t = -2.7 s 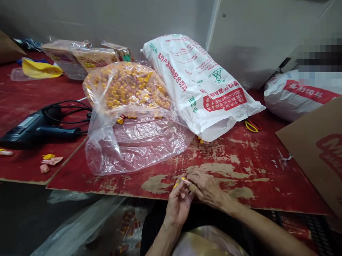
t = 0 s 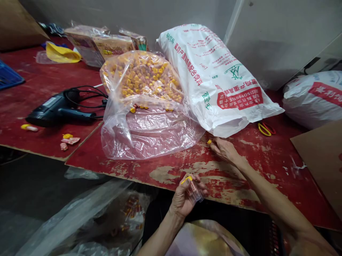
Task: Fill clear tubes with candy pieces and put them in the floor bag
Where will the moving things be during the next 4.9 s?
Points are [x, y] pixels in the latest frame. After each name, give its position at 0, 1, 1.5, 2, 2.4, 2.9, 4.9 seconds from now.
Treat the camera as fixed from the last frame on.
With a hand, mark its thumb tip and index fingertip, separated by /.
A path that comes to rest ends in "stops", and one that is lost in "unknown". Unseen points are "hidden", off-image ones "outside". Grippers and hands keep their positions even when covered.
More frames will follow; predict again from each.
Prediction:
yellow-capped candy tube: [212, 144] [194, 172] hidden hidden hidden hidden hidden
yellow-capped candy tube: hidden hidden hidden [209, 133] [209, 146] [207, 168] hidden
left hand: [191, 178]/[193, 178] [188, 175]/[193, 166] [188, 176]/[194, 168] [187, 176]/[197, 170] [191, 175]/[197, 166] [188, 176]/[194, 168] [161, 188]/[159, 190]
right hand: [211, 144]/[213, 143] [203, 169]/[199, 169] [212, 128]/[211, 125] [212, 137]/[212, 131] [218, 161]/[222, 164] [211, 166]/[208, 167] [220, 156]/[221, 161]

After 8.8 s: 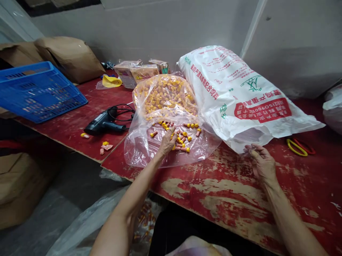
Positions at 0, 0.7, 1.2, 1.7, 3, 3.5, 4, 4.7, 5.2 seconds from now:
left hand: [176, 135]/[178, 127] [187, 160]/[191, 158] [187, 149]/[189, 150] [188, 151]/[191, 148] [177, 157]/[180, 154] [176, 147]/[177, 146] [175, 153]/[177, 153] [204, 174]/[204, 170] [205, 180]/[202, 175]
right hand: [250, 151]/[253, 146] [226, 169]/[228, 164] [241, 181]/[244, 165] [223, 170]/[222, 163] [223, 175]/[227, 180] [228, 164]/[226, 159] [245, 141]/[246, 139] [221, 179]/[215, 171] [230, 175]/[234, 162]

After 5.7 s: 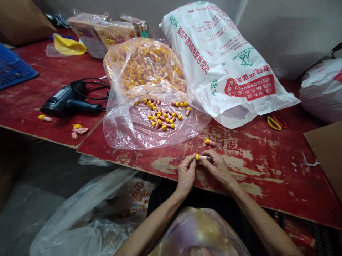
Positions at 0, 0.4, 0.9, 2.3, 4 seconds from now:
yellow-capped candy tube: [203, 157] [196, 157] [201, 153] hidden [205, 147]
yellow-capped candy tube: hidden hidden hidden [201, 157] [222, 148]
left hand: [196, 160]/[198, 154] [191, 156]/[197, 155] [164, 124]/[162, 124] [196, 160]/[196, 155] [172, 140]/[167, 137]
right hand: [201, 159]/[200, 158] [203, 160]/[202, 163] [203, 156]/[199, 153] [202, 160]/[200, 156] [231, 112]/[229, 109]

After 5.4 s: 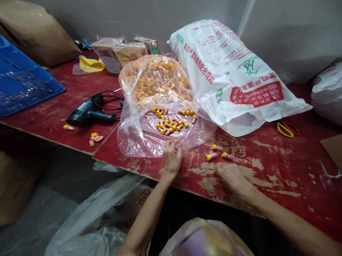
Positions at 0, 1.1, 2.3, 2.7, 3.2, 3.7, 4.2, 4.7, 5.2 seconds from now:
yellow-capped candy tube: hidden [191, 157] [198, 167] [200, 164] stops
yellow-capped candy tube: hidden hidden hidden [158, 130] [182, 157] [179, 156] [202, 165] [212, 174] hidden
left hand: [180, 146]/[183, 143] [192, 159]/[188, 154] [166, 133]/[163, 133] [161, 130]/[156, 128] [180, 161]/[180, 157] [179, 160]/[176, 155] [201, 167]/[196, 161] [204, 174]/[204, 170] [211, 176]/[217, 170]
right hand: [221, 167]/[220, 173] [236, 122]/[237, 118] [199, 171]/[195, 170] [225, 139]/[220, 138] unknown

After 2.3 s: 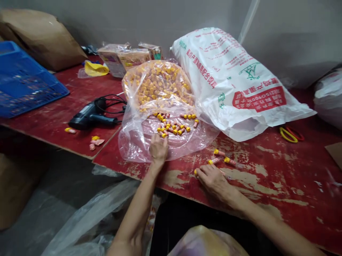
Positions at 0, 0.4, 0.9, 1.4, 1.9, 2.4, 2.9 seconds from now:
yellow-capped candy tube: hidden [157, 134] [181, 162] [179, 161] [202, 170] [213, 179] hidden
left hand: [165, 137]/[162, 136] [160, 134]/[155, 132] [180, 165]/[180, 162] [178, 164]/[175, 160] [201, 172]/[196, 166] [204, 179]/[204, 176] [212, 181]/[217, 175]
right hand: [199, 177]/[195, 175] [224, 143]/[219, 142] unknown

